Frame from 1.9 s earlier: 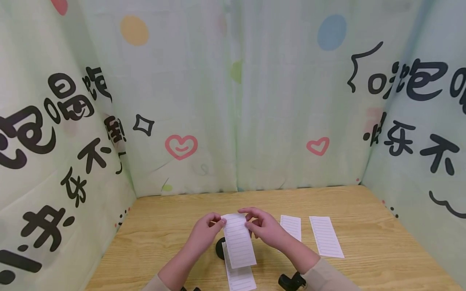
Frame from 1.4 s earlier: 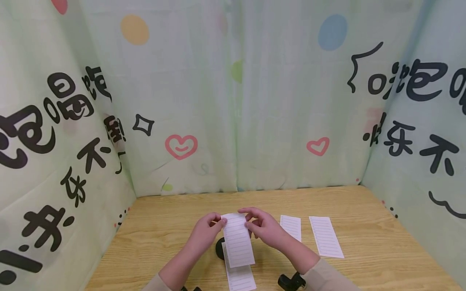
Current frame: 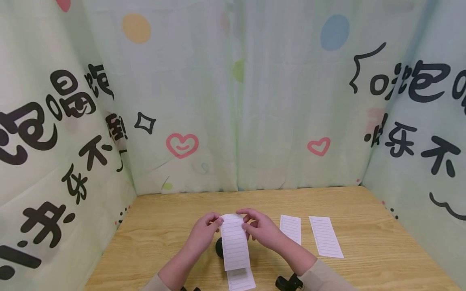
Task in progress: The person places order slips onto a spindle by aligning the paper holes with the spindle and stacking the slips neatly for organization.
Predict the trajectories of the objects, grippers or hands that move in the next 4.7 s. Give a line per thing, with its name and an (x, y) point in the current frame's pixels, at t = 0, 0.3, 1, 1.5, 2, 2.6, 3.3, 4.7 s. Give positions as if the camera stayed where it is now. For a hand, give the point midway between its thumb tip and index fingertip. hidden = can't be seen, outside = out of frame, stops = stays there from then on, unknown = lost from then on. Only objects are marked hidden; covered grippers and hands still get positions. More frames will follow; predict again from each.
white lined order slip: (234, 242) (237, 246) (237, 258) (238, 263) stops
left hand: (230, 219) (230, 223) (230, 233) (231, 237) (230, 239) (229, 239) (228, 242) (228, 243)
right hand: (245, 217) (245, 220) (245, 232) (245, 236) (244, 238) (244, 238) (264, 233) (300, 222)

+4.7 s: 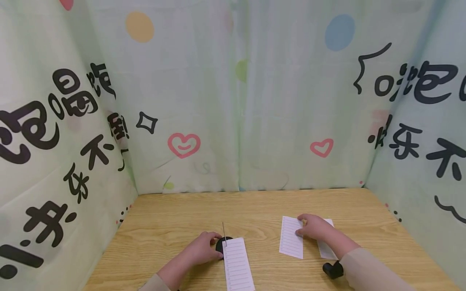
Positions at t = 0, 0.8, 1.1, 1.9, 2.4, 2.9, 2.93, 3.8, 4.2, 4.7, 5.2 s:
white lined order slip: (292, 237) (292, 235) (293, 237) (290, 230) (283, 227) (272, 227) (271, 227) (252, 229) (245, 231) (237, 237) (233, 242)
left hand: (229, 244) (229, 244) (229, 244) (229, 244) (229, 244) (229, 244) (229, 244) (229, 240) (227, 231) (225, 216) (229, 219)
right hand: (302, 223) (300, 224) (301, 222) (301, 211) (294, 206) (284, 206) (283, 206) (265, 207) (258, 211) (249, 214) (244, 217)

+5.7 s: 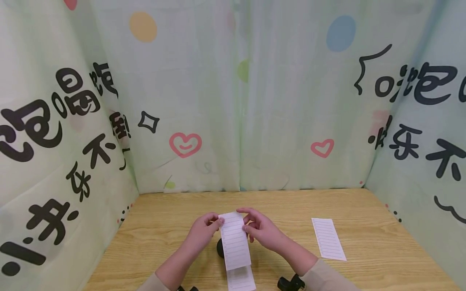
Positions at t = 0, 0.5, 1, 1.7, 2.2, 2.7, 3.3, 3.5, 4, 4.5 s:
white lined order slip: (235, 241) (236, 242) (236, 241) (236, 242) (237, 246) (238, 253) (238, 263) stops
left hand: (231, 219) (232, 220) (233, 219) (232, 218) (232, 222) (232, 228) (232, 238) stops
right hand: (245, 217) (247, 216) (247, 217) (246, 217) (246, 220) (246, 228) (246, 239) (246, 241) (248, 241) (272, 233)

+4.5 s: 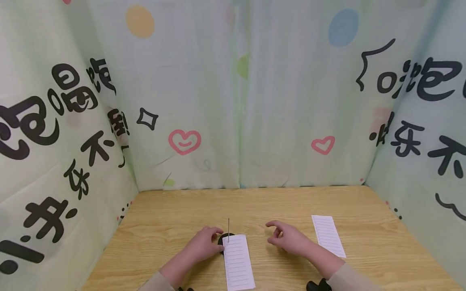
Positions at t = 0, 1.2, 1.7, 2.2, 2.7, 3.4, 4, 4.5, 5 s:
white lined order slip: (328, 236) (328, 235) (328, 235) (329, 236) (328, 236) (313, 231) (295, 227) (281, 228) (263, 228)
right hand: (272, 230) (332, 220) (331, 221) (331, 223) (336, 217) (323, 211) (304, 205) (290, 204) (271, 204)

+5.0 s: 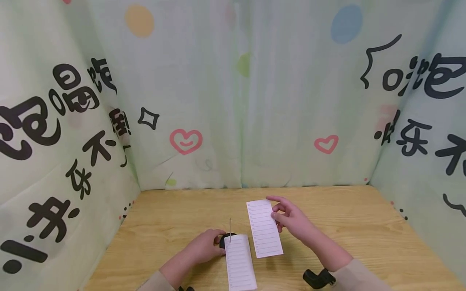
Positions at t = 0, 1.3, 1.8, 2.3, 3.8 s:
white lined order slip: (264, 229) (244, 237) (241, 239) (239, 238) (238, 245)
left hand: (233, 240) (232, 212) (236, 216) (236, 217) (233, 223)
right hand: (273, 205) (254, 212) (251, 214) (251, 215) (249, 220)

